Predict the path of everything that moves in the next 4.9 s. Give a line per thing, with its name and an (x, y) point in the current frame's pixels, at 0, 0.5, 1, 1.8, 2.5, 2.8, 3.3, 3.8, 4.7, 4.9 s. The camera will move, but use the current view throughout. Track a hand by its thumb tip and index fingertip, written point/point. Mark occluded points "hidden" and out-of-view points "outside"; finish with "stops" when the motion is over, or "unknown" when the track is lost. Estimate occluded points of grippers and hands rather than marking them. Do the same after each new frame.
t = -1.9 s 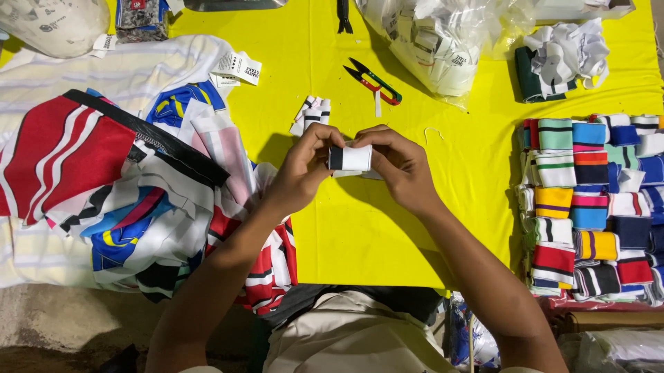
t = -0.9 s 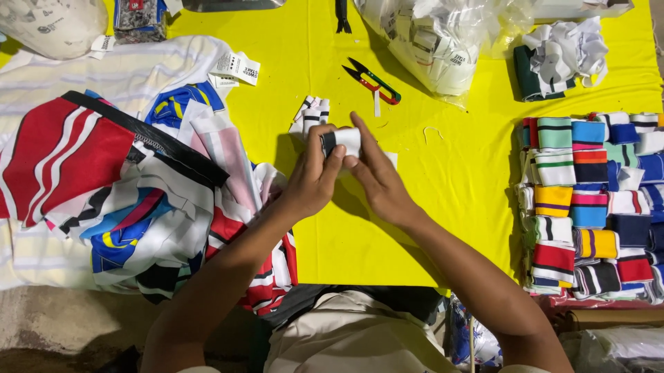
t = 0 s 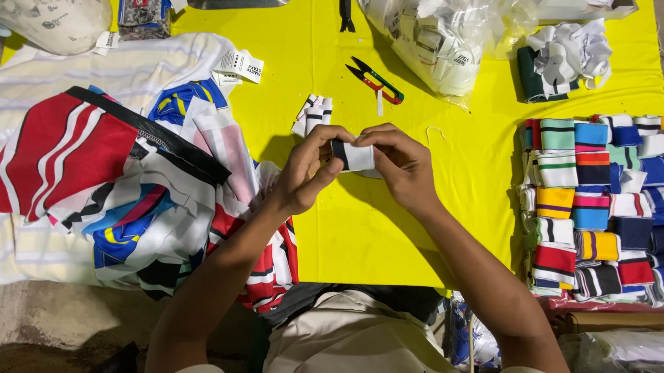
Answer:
white fabric strip with wide black edge: (353, 155) (349, 142) (345, 141) (347, 143) (347, 140) (343, 138) (350, 143) (348, 140) (349, 134) (350, 133)
left hand: (340, 162)/(349, 139) (343, 151)/(340, 132) (334, 140)/(342, 139) (344, 153)/(345, 134) (347, 148)/(345, 145) (345, 147)/(347, 123) (327, 143)/(345, 123) (339, 147)/(335, 122) (348, 152)/(350, 121) (342, 148)/(347, 136)
right hand: (369, 151)/(360, 142) (361, 151)/(352, 135) (360, 152)/(353, 132) (358, 153)/(357, 127) (365, 147)/(357, 131) (359, 151)/(350, 133) (370, 146)/(358, 132) stops

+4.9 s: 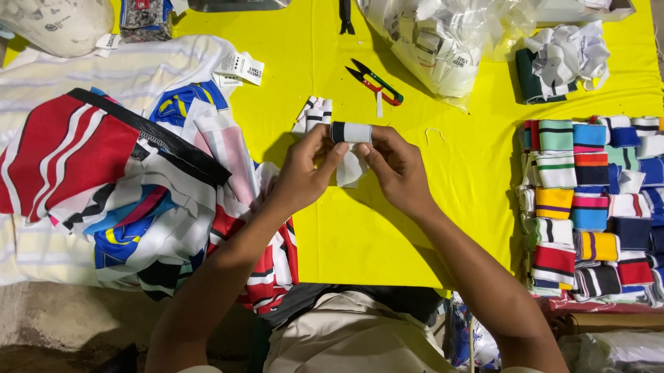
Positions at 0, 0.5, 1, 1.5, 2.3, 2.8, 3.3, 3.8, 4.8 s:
white fabric strip with wide black edge: (351, 134) (352, 147) (354, 139) (349, 142) (358, 140) (361, 143) (359, 146) (356, 143) (448, 165)
left hand: (342, 149)/(347, 137) (341, 149)/(345, 138) (348, 152)/(347, 137) (332, 145)/(340, 130) (357, 151)/(354, 134) (352, 150)/(357, 147) (356, 148)/(358, 145) (348, 153)/(348, 135) (413, 161)/(417, 152)
right hand: (367, 148)/(358, 131) (379, 151)/(360, 129) (361, 150)/(354, 140) (367, 148)/(356, 130) (365, 145)/(361, 134) (371, 142)/(362, 115) (366, 144)/(362, 134) (372, 147)/(360, 132) (422, 165)/(423, 147)

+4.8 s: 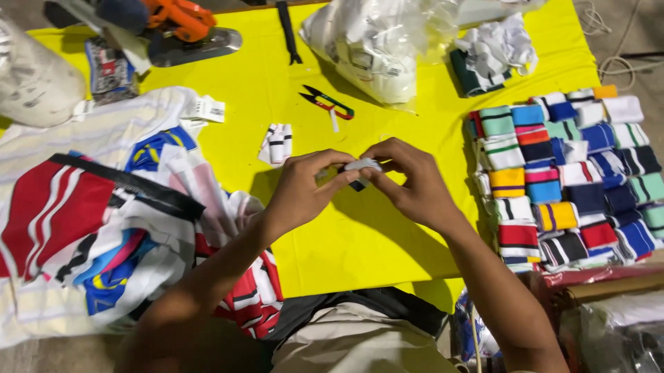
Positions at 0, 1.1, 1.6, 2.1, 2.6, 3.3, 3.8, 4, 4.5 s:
white fabric strip with wide black edge: (360, 170) (661, 60) (635, 77) (650, 103) (658, 181) (658, 242) (625, 227) (625, 227) hidden
white fabric strip with thin black stripe: (276, 144) (276, 144) (276, 144) (276, 144) (276, 144) (276, 144) (276, 144) (282, 145) (300, 147)
left hand: (355, 170)/(358, 161) (638, 76)/(620, 76) (613, 83)/(583, 96) (627, 109)/(612, 109) (643, 188)/(644, 171) (648, 226)/(653, 217) (409, 156)/(414, 151) (301, 145)/(303, 134) (288, 146)/(295, 134)
right hand: (366, 172)/(363, 156) (648, 71)/(662, 52) (624, 86)/(626, 67) (629, 124)/(634, 112) (653, 199)/outside outside (482, 169)/(478, 166) (360, 172)/(355, 164) (313, 164)/(306, 127)

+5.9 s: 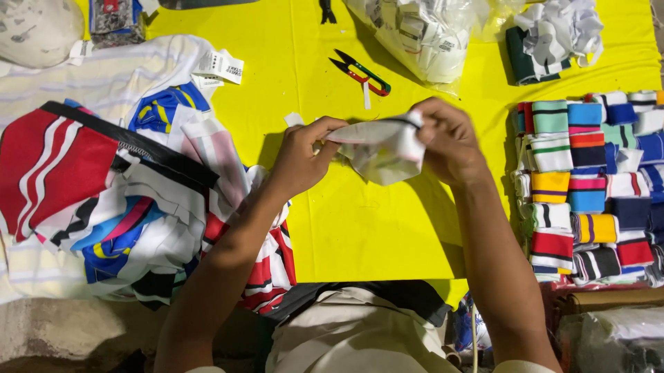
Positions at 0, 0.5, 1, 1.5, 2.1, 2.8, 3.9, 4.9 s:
white fabric strip with thin black stripe: (382, 145) (355, 119) (356, 127) (357, 120) (354, 120) (354, 123) (353, 120) (355, 127)
left hand: (337, 136)/(352, 134) (354, 147)/(352, 152) (346, 142)/(339, 132) (361, 151)/(359, 139) (351, 137)/(353, 126) (348, 138)/(349, 135) (351, 137)/(351, 127) (348, 136)/(346, 122)
right hand: (422, 131)/(412, 116) (428, 101)/(423, 77) (371, 146)/(359, 130) (374, 126)/(374, 150) (368, 139)/(363, 123) (371, 134)/(369, 113) (367, 135)/(360, 120) (369, 136)/(366, 109)

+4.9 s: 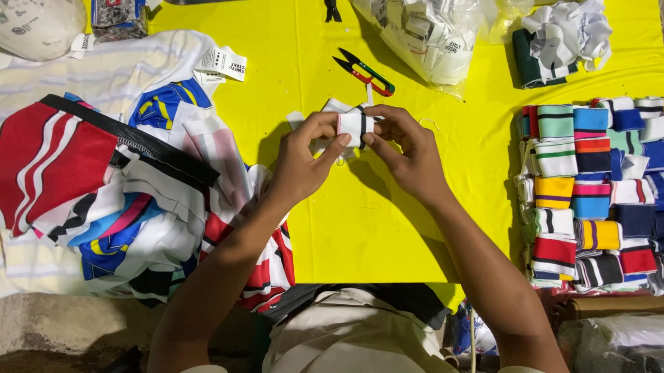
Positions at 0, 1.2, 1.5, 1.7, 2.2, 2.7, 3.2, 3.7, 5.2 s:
right hand: (369, 138)/(366, 110) (368, 137)/(362, 129) (373, 134)/(369, 115) (371, 136)/(368, 110) (363, 144)/(359, 117) (367, 137)/(359, 131) (378, 130)/(368, 116) (365, 145)/(358, 124) (362, 145)/(357, 124)

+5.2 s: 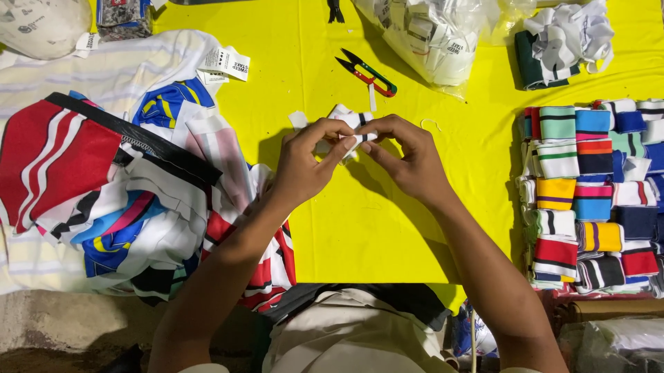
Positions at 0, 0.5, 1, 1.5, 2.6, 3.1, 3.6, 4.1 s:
white fabric strip with thin black stripe: (357, 133) (356, 134) (357, 135) (359, 130) (361, 140) (360, 131) (381, 121) (364, 133)
left hand: (352, 140)/(351, 129) (354, 139)/(352, 134) (348, 137)/(347, 132) (345, 137)/(348, 126) (353, 144)/(355, 135) (352, 146)/(346, 131) (367, 169)/(350, 165) (348, 136)/(356, 122)
right hand: (364, 146)/(359, 124) (368, 138)/(363, 131) (367, 142)/(364, 111) (373, 139)/(372, 117) (370, 139)/(362, 130) (371, 142)/(376, 108) (400, 118)/(399, 104) (368, 141)/(365, 117)

